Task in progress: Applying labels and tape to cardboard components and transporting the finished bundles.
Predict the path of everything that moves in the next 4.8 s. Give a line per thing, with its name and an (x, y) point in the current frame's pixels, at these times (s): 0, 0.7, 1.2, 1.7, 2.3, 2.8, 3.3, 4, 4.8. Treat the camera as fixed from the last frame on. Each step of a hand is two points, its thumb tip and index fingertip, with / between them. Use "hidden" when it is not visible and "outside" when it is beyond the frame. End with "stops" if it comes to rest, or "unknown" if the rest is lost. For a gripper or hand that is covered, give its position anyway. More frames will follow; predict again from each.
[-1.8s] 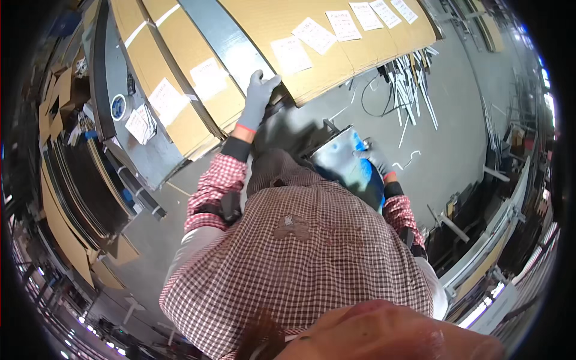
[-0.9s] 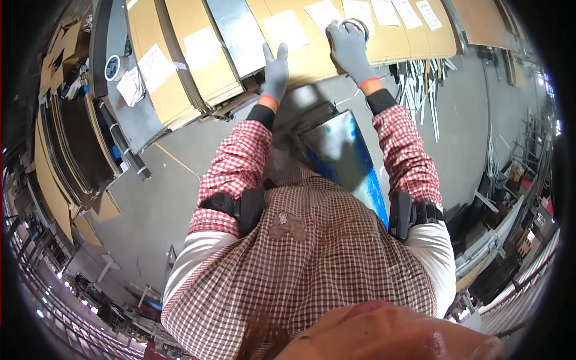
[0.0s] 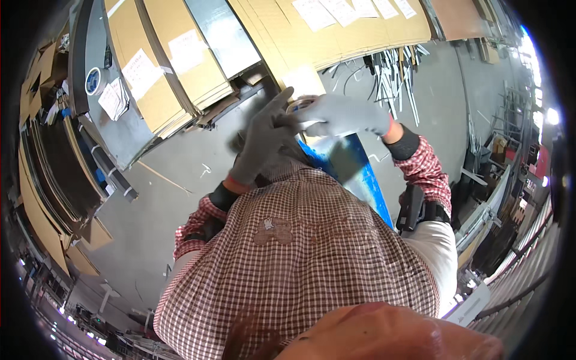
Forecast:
white tape roll: (304, 110) (251, 100) (324, 92) (331, 92) (322, 88) (333, 105) (334, 101) (334, 97) (341, 107)
bundle of long cardboard strips: (284, 52) (271, 37) (279, 52) (283, 57) (279, 59) (304, 93) (304, 93) (302, 96) (331, 139)
white paper label with red print: (301, 83) (297, 87) (297, 80) (299, 82) (295, 102) (355, 202) (355, 202) (355, 202) hidden
left hand: (296, 126)/(284, 96) (275, 119)/(275, 103) (316, 99)/(316, 89) (323, 100)/(321, 87) (274, 77)/(257, 73) (303, 121)/(278, 93) (298, 120)/(300, 113) (326, 108)/(323, 101) (310, 117)/(291, 105)
right hand: (311, 129)/(296, 124) (291, 121)/(313, 89) (322, 95)/(328, 79) (329, 85)/(324, 82) (326, 84)/(325, 82) (343, 113)/(326, 104) (320, 94)/(316, 88) (325, 112)/(336, 92) (345, 110)/(342, 108)

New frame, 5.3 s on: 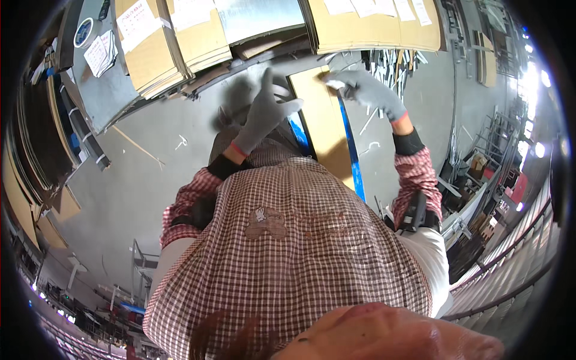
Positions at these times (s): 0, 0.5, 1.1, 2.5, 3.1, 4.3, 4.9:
white tape roll: (337, 85) (337, 81) (336, 77) (346, 100) hidden (360, 98) (378, 11)
bundle of long cardboard strips: (324, 126) (324, 126) (323, 145) (318, 118) outside outside outside
white paper label with red print: hidden hidden hidden hidden (216, 6) outside outside
left hand: (300, 105)/(273, 78) (293, 107)/(299, 97) (329, 94)/(328, 88) (279, 70)/(281, 57) (152, 32)/(123, 27) (214, 98)/(220, 94) (310, 28)/(312, 29)
right hand: (339, 88)/(328, 84) (313, 85)/(312, 82) (320, 99)/(334, 76) (339, 97)/(346, 80) outside (352, 99)/(356, 96) (363, 20)/(362, 11)

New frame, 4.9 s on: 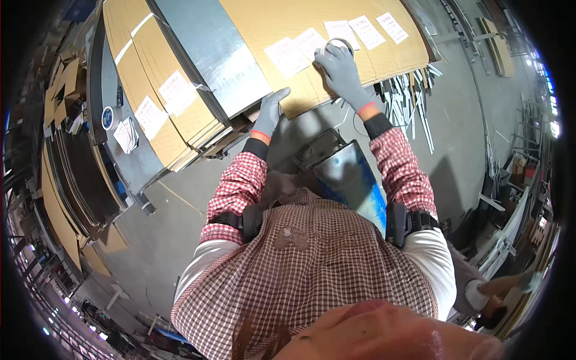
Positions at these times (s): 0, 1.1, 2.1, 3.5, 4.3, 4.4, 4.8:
white tape roll: (338, 49) (318, 159) (338, 132) (357, 132) (337, 133) (345, 144) (346, 132)
bundle of long cardboard strips: (268, 45) (282, 87) (281, 85) (304, 117) (302, 115) (310, 113) (307, 116)
white paper label with red print: (287, 57) (287, 57) (311, 130) (369, 240) (371, 225) stops
left hand: (286, 89)/(292, 87) (311, 179)/(307, 146) (328, 144)/(327, 139) (289, 172)/(283, 148) (329, 140)/(328, 138) (339, 146)/(332, 141) (341, 149)/(336, 131)
right hand: (327, 65)/(322, 57) (320, 180)/(306, 172) (317, 151)/(332, 128) (358, 142)/(350, 136) (324, 157)/(332, 137) (353, 147)/(357, 134) (346, 134)/(346, 135)

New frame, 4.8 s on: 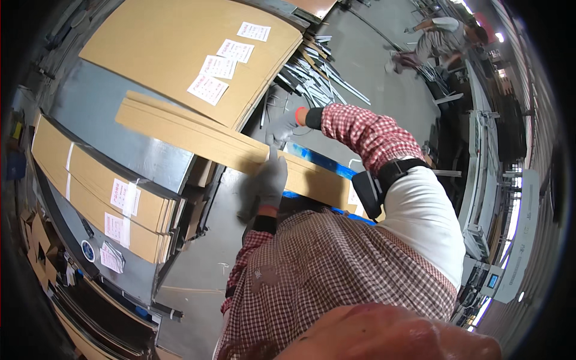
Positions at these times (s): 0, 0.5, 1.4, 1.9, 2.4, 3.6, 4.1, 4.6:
white tape roll: (278, 140) hidden hidden (279, 151) hidden (279, 140) (316, 121) (280, 184)
bundle of long cardboard strips: (239, 150) (239, 154) (293, 169) (288, 175) (297, 179) (312, 183) (182, 160) (121, 145)
white paper label with red print: (356, 194) hidden hidden hidden hidden hidden (283, 185) hidden
left hand: (283, 156)/(269, 145) (212, 148)/(213, 149) (277, 168)/(270, 167) (267, 192)/(245, 180) (278, 179)/(277, 173) (252, 176)/(242, 177) (110, 122)/(112, 122) (148, 134)/(144, 134)
right hand: (279, 142)/(280, 143) (258, 131)/(257, 130) (282, 144)/(283, 142) (282, 153)/(271, 158) (269, 174)/(265, 144) (279, 133)/(277, 130) (315, 123)/(311, 112) (274, 189)/(272, 182)

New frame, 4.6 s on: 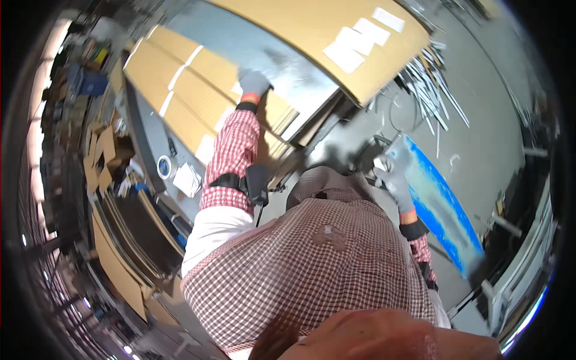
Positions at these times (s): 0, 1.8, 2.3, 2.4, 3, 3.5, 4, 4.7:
white tape roll: (383, 166) (408, 123) (424, 115) (426, 107) (410, 107) (405, 109) (352, 114) (266, 130)
bundle of long cardboard strips: (232, 83) (239, 94) stops
bundle of long cardboard strips: (301, 45) (326, 73) (359, 86) (359, 87) (363, 91) (315, 55) stops
white paper label with red print: (343, 56) (349, 89) (388, 111) (389, 113) (388, 114) (383, 116) (255, 177) (263, 125)
left hand: (260, 81)/(256, 80) (363, 99)/(355, 100) (394, 127)/(365, 122) (394, 131)/(364, 123) (383, 124)/(358, 119) (372, 146)/(373, 140) (243, 198)/(247, 195) (187, 204)/(192, 202)
right hand: (376, 169)/(375, 162) (397, 110)/(398, 115) (421, 112)/(417, 110) (424, 110)/(415, 105) (403, 112)/(406, 99) (398, 118)/(393, 106) (258, 183)/(254, 170) (259, 145)/(258, 128)

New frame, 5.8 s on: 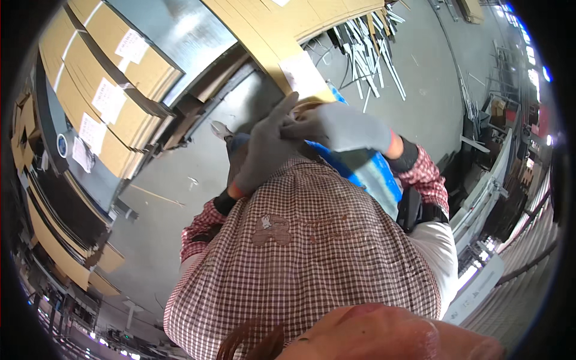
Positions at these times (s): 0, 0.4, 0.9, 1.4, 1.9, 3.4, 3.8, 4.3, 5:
white tape roll: (306, 112) (294, 109) (283, 106) (313, 74) hidden (267, 106) hidden hidden (317, 130)
bundle of long cardboard strips: (270, 43) (270, 43) outside outside (239, 29) (287, 57) (272, 50) (284, 58) (328, 131)
white paper label with red print: (301, 73) (301, 73) (299, 72) (291, 64) (282, 76) hidden hidden hidden hidden
left hand: (303, 138)/(297, 103) (294, 100)/(294, 90) (289, 104)/(295, 100) (315, 86)/(307, 71) (271, 73)/(265, 67) (274, 107)/(280, 102) (309, 89)/(301, 73) (273, 63)/(261, 57) (305, 128)/(289, 98)
right hand: (311, 143)/(293, 128) (317, 73)/(314, 67) (292, 106)/(305, 74) (317, 77)/(315, 72) (297, 70)/(296, 65) (294, 106)/(306, 74) (310, 86)/(312, 80) (307, 67)/(307, 61) (322, 128)/(300, 125)

